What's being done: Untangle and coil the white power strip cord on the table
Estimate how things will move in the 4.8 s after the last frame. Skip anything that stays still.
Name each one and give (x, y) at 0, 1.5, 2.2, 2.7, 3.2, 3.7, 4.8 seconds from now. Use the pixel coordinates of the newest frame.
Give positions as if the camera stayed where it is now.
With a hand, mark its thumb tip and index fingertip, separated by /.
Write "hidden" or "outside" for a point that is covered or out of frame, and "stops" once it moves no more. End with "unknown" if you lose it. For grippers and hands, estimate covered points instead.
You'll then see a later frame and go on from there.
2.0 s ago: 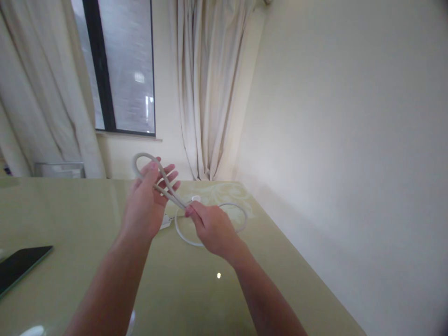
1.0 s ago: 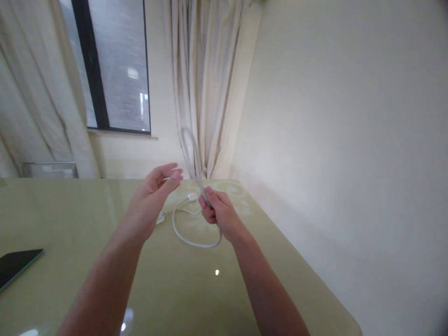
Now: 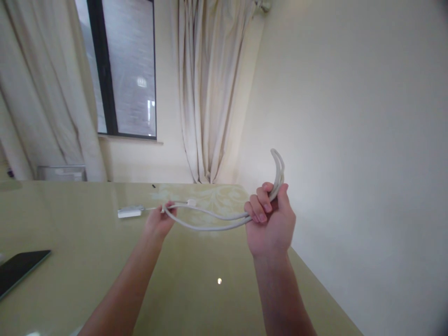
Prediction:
white power strip with cord and plug: (130, 213) (223, 248) (174, 190) (208, 186) (216, 171) (203, 173) (185, 164)
left hand: (167, 205)/(166, 199) (210, 200)/(211, 205) (158, 173)/(162, 173) (215, 198)/(213, 208) (211, 189)/(216, 195) (209, 183)/(213, 202) (168, 172)/(185, 173)
right hand: (288, 177)/(268, 191) (212, 194)/(205, 196) (230, 194)/(226, 198) (229, 175)/(208, 188) (221, 182)/(219, 195) (210, 188)/(201, 198) (191, 202)/(189, 221)

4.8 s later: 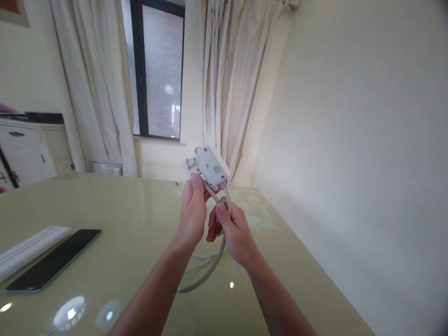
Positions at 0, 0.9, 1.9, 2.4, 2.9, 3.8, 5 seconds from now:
white power strip with cord and plug: (211, 166) (213, 173) (219, 205) (221, 210) (226, 213) (234, 219) (112, 160)
left hand: (197, 172)/(210, 174) (240, 194)/(222, 187) (210, 217)/(217, 218) (208, 223)/(215, 215) (223, 245)/(228, 230) (228, 258)/(235, 251) (200, 197)/(187, 173)
right hand: (217, 202)/(213, 219) (216, 211)/(218, 235) (230, 237)/(220, 261) (231, 249)/(213, 271) (233, 259)/(215, 287) (235, 270)/(223, 303) (185, 272)/(184, 271)

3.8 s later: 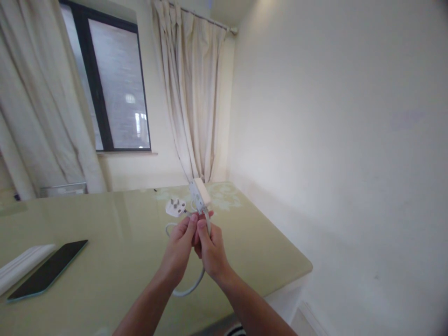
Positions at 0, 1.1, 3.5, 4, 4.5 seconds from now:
white power strip with cord and plug: (200, 194) (113, 166) (91, 246) (111, 240) (182, 192)
left hand: (198, 215)/(205, 216) (173, 178)/(163, 168) (136, 217)/(123, 233) (123, 206)/(130, 216) (182, 196)/(181, 201)
right hand: (201, 219)/(199, 244) (172, 235)/(172, 236) unknown

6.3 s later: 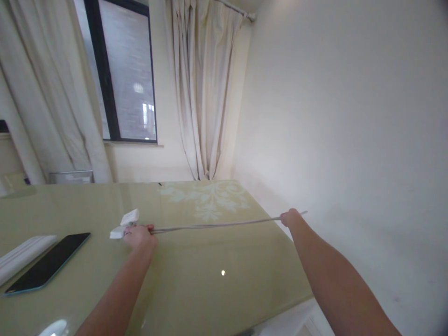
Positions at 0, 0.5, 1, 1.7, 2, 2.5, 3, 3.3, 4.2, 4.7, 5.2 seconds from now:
white power strip with cord and plug: hidden (130, 217) (176, 202) (166, 215) (163, 210) (174, 203) (201, 217) (193, 221) (100, 229) (202, 180) (237, 207)

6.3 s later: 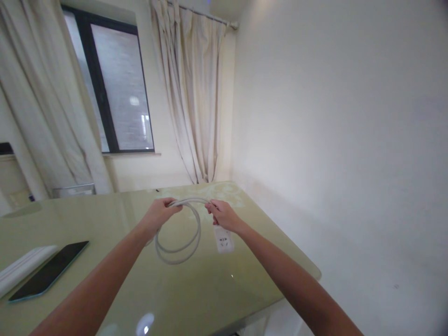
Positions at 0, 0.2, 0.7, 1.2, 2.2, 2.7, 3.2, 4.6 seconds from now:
white power strip with cord and plug: (223, 239) (223, 240) (246, 221) (243, 211) (247, 207) (251, 204) hidden (214, 229)
left hand: (187, 206)/(183, 207) (196, 209)/(188, 214) (213, 223)/(208, 215) (211, 230)/(213, 218) (171, 239)/(168, 254) (179, 237)/(178, 250) (183, 237)/(182, 250) (175, 259)/(180, 248)
right hand: (203, 203)/(207, 213) (200, 210)/(207, 212) (224, 208)/(230, 210) (231, 204)/(234, 200) (202, 230)/(205, 234) (233, 204)/(235, 194) unknown

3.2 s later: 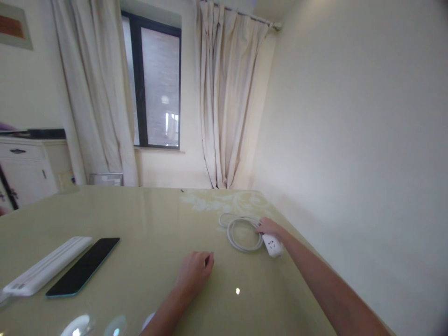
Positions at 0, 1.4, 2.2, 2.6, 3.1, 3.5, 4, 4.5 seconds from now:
white power strip with cord and plug: hidden (254, 255) (250, 254) (241, 281) (247, 296) (260, 300) (289, 244) (379, 182)
left hand: (210, 252)/(208, 267) (201, 276)/(205, 263) (174, 230)/(174, 225) (237, 252)/(239, 248) (242, 251)/(233, 265) (247, 256)/(231, 265) (178, 188)/(179, 191) (159, 211)/(156, 217)

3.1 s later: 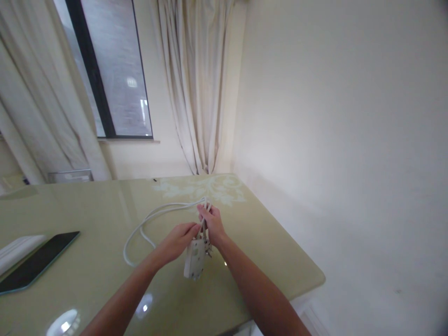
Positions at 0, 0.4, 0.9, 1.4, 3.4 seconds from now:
white power strip with cord and plug: (195, 259) (207, 259) (230, 209) (290, 148) (245, 139)
left hand: (203, 225)/(197, 238) (209, 228)/(196, 238) (129, 174)/(134, 177) (120, 200)/(116, 206) (189, 259)/(185, 270)
right hand: (198, 204)/(202, 215) (203, 201)/(197, 210) (233, 162)/(231, 173) (325, 85)/(302, 102) (234, 84)/(231, 94)

